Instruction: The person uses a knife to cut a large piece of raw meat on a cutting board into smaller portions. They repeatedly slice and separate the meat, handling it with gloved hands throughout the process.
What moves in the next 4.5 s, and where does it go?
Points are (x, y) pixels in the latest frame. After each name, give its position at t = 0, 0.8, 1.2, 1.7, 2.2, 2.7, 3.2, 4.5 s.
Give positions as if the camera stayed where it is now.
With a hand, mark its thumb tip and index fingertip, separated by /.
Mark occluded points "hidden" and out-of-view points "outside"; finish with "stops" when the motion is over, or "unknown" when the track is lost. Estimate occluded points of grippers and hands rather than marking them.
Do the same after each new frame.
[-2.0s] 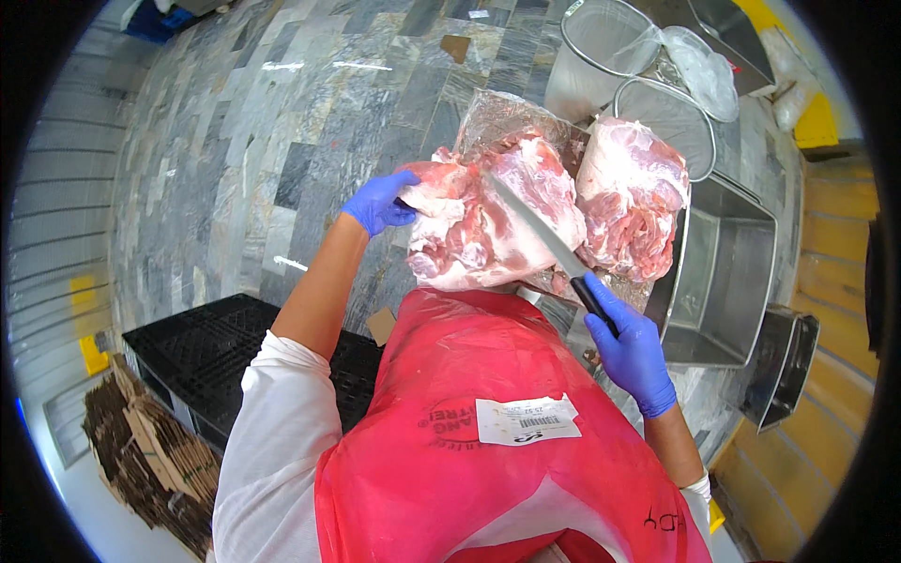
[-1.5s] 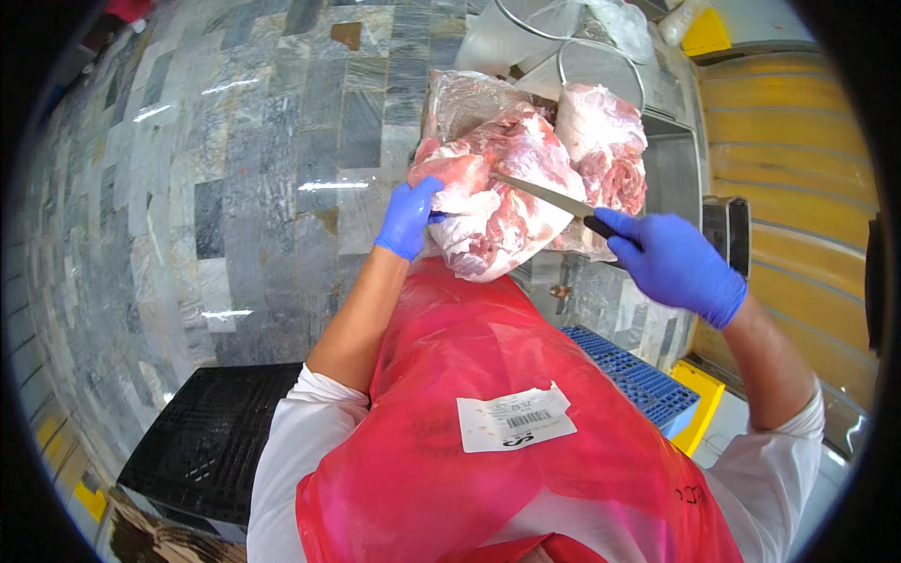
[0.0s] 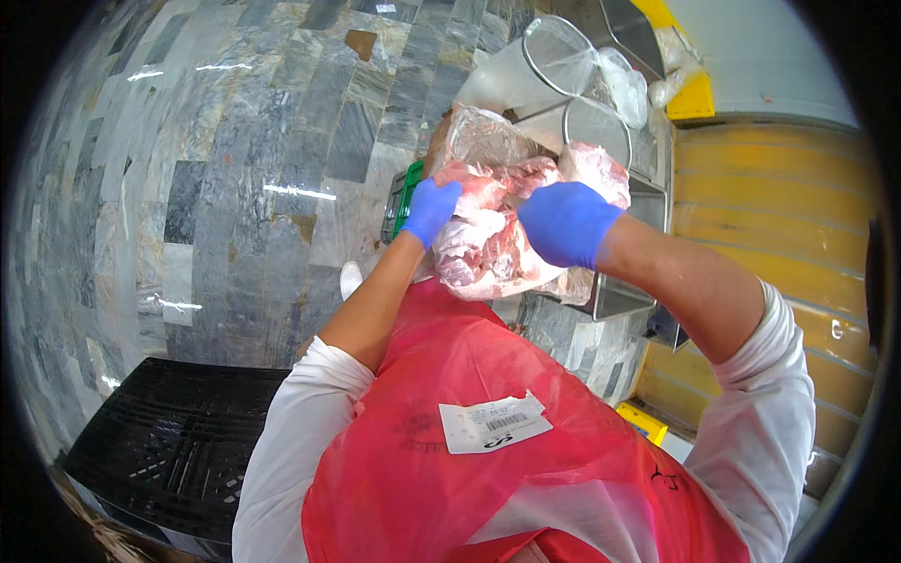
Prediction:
black-handled butcher knife: hidden hidden hidden (563, 249) (645, 247) (611, 254) (598, 280) (580, 261)
large piece of raw meat with a loose flap: (496, 229) (500, 237) (512, 245) (486, 222) (478, 210) (467, 204) (491, 220) (498, 221)
left hand: (458, 186)/(465, 174) (456, 173)/(457, 167) (458, 179)/(464, 173) (437, 186)/(443, 182) (412, 184)/(408, 179) (439, 186)/(400, 183) (453, 218)/(436, 208) (466, 237)/(461, 225)
right hand: (544, 236)/(536, 230) (467, 181)/(450, 174) (475, 195)/(475, 189) (590, 293)/(582, 272) (654, 281)/(653, 260) (609, 294)/(617, 268) (605, 324)/(613, 299) (618, 305)/(612, 269)

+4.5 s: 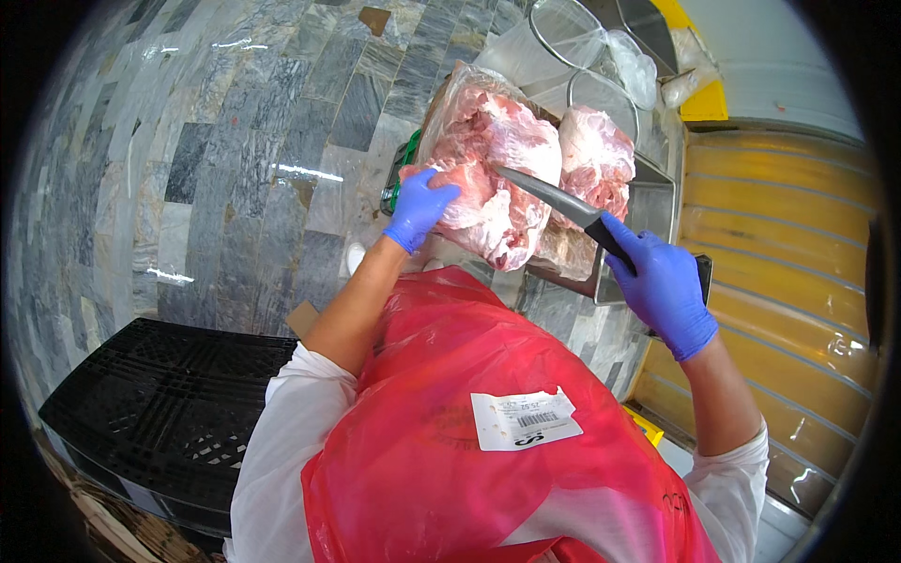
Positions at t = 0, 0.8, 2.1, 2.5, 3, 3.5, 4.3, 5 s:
black-handled butcher knife: (573, 208) (565, 188) (533, 186) (517, 176) (482, 168) (512, 180) (574, 165) (546, 175)
large piece of raw meat with a loose flap: (490, 177) (490, 178) (485, 170) (487, 175) (475, 171) (481, 171) (509, 187) (495, 184)
left hand: (456, 191)/(451, 180) (437, 179)/(432, 181) (436, 185)/(434, 185) (446, 179)/(436, 187) (460, 172)/(401, 153) (462, 153)/(440, 131) (480, 136)/(461, 123) (448, 135)/(432, 130)
right hand: (615, 260)/(608, 219) (603, 234)/(595, 195) (573, 220)/(559, 183) (558, 211)/(542, 182) (516, 212)/(515, 181) (550, 239)/(547, 195) (598, 197)/(590, 174) (565, 223)/(567, 192)

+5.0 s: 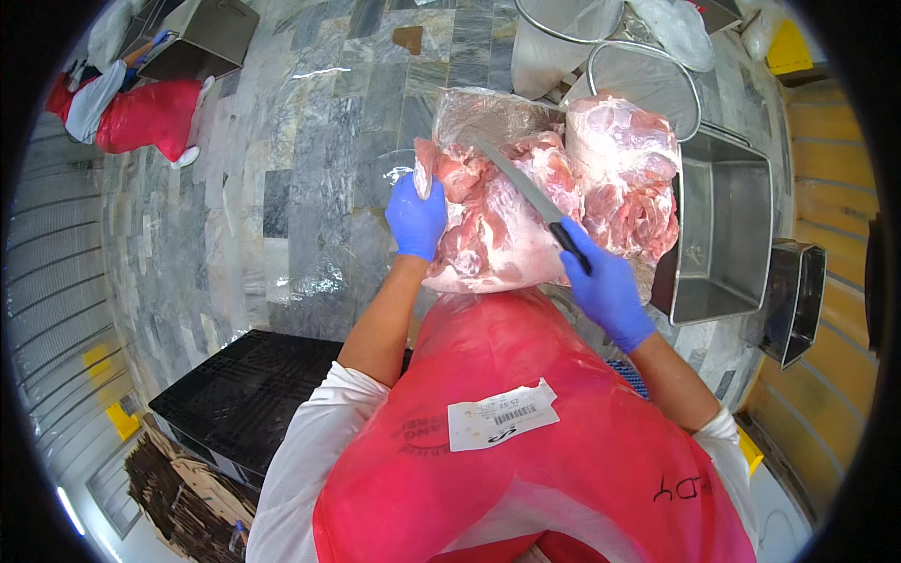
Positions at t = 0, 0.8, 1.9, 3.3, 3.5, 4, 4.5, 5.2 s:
black-handled butcher knife: (539, 204) (544, 219) (538, 227) (527, 233) (533, 233) (559, 215) (504, 159) (539, 191)
left hand: (435, 177)/(422, 174) (446, 173)/(433, 174) (446, 159)/(429, 162) (475, 152)/(428, 130) (488, 154)/(443, 135) (469, 163)/(447, 152) (480, 157)/(462, 152) (460, 160)/(455, 157)
right hand: (569, 260)/(569, 221) (590, 251)/(582, 228) (559, 280)/(554, 248) (558, 292)/(551, 255) (562, 293)/(551, 252) (613, 272)/(600, 237) (546, 151)/(555, 146) (575, 236)/(559, 199)

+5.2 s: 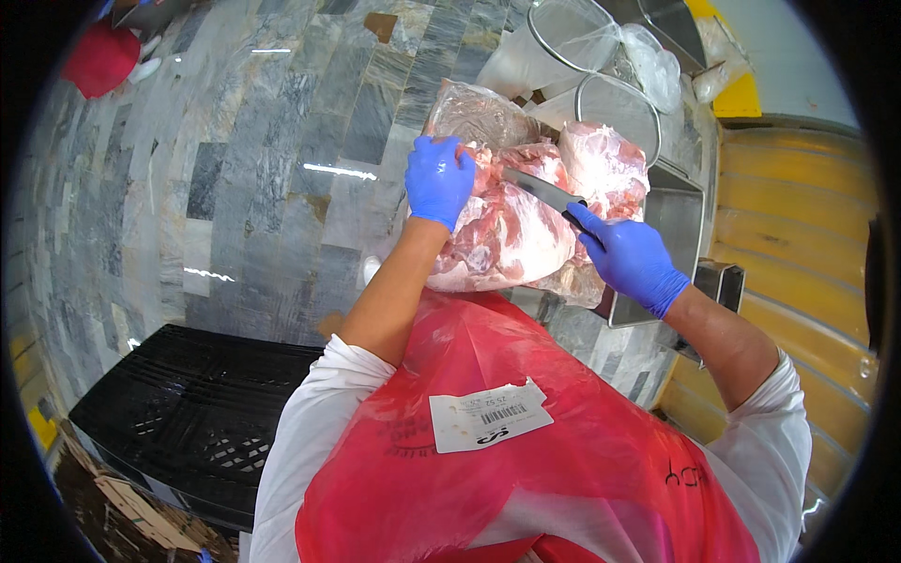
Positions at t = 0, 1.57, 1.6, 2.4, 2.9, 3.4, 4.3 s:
black-handled butcher knife: (555, 197) (538, 193) (536, 193) (500, 137) (554, 139) (560, 202) (534, 226)
left hand: (463, 154)/(456, 151) (454, 159)/(431, 159) (453, 159)/(430, 159) (439, 166)/(418, 163) (428, 168)/(409, 161) (431, 165)/(414, 164) (425, 167)/(409, 157)
right hand: (584, 241)/(572, 207) (580, 224)/(577, 213) (576, 230)/(574, 218) (501, 126)/(498, 109) (576, 138)/(567, 128) (597, 229)/(594, 220) (563, 293)/(550, 246)

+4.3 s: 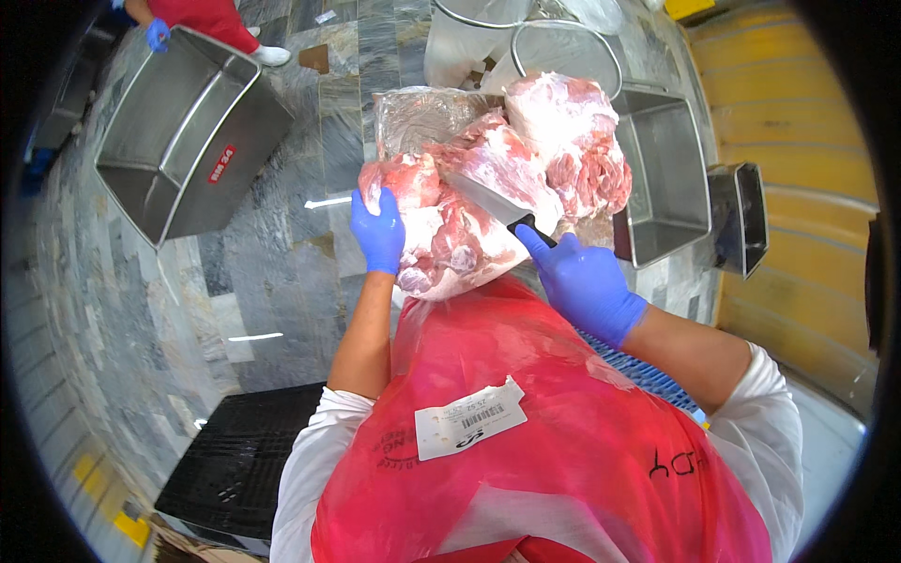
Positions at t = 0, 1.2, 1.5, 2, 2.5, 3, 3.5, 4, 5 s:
black-handled butcher knife: (500, 208) (485, 146) (487, 179) (474, 217) (509, 221) (578, 256) (573, 243) (576, 253) (535, 237)
large piece of raw meat with a loose flap: (465, 207) (469, 209) (469, 210) (464, 200) (461, 200) (449, 204) (444, 206) (473, 203) (482, 201)
left hand: (384, 188)/(369, 184) (388, 195)/(373, 196) (387, 197)/(375, 199) (386, 188)/(373, 189) (383, 188)/(366, 191) (365, 190)/(341, 188) (379, 176)/(353, 192) (420, 224)/(403, 241) (451, 246)/(446, 230)
right hand: (553, 265)/(522, 224) (531, 118)/(528, 120) (521, 189)/(508, 178) (507, 270)/(492, 233) (568, 269)/(546, 238) (612, 302)/(617, 277) (611, 284)/(612, 259) (623, 301)/(622, 270) (591, 275)/(570, 239)

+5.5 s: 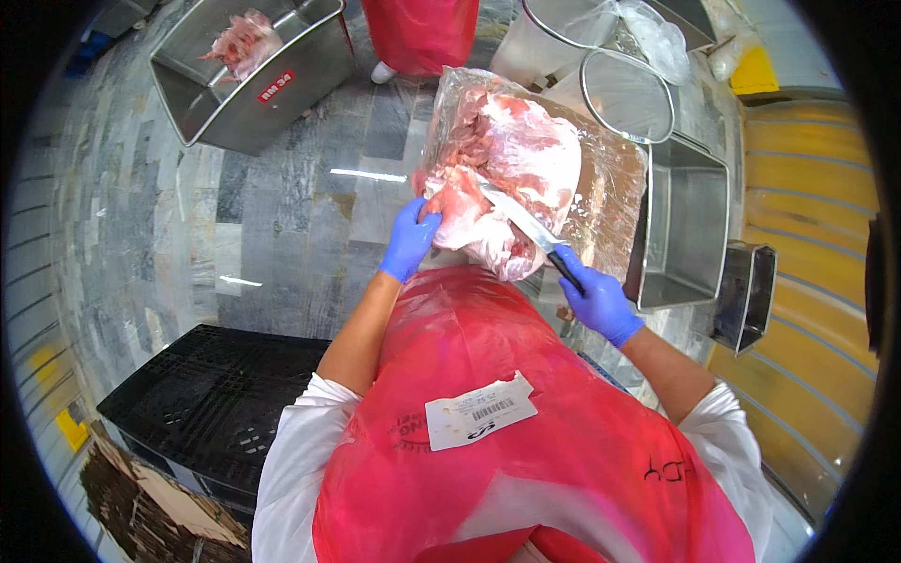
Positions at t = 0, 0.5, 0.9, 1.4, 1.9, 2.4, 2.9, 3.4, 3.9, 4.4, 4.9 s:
black-handled butcher knife: (535, 232) (556, 251) (598, 254) (594, 239) (589, 224) (551, 189) (508, 196) (482, 186) (486, 183) (564, 211) (564, 174)
left hand: (438, 214)/(439, 208) (447, 183)/(413, 172) (444, 167)/(419, 162) (434, 181)/(426, 176) (478, 213)/(471, 196) (507, 261)/(481, 224) (530, 256)/(490, 226) (505, 227)/(486, 233) (490, 235)/(480, 242) (506, 230)/(495, 230) (521, 238)/(512, 240)
right hand: (563, 284)/(559, 247) (594, 307)/(587, 273) (604, 312)/(617, 281) (599, 303)/(612, 271) (640, 270)/(628, 240) (595, 189)/(578, 180) (568, 223)/(545, 200) (537, 223)/(523, 200) (527, 228)/(524, 201) (612, 241)/(598, 215) (621, 179)/(595, 164)

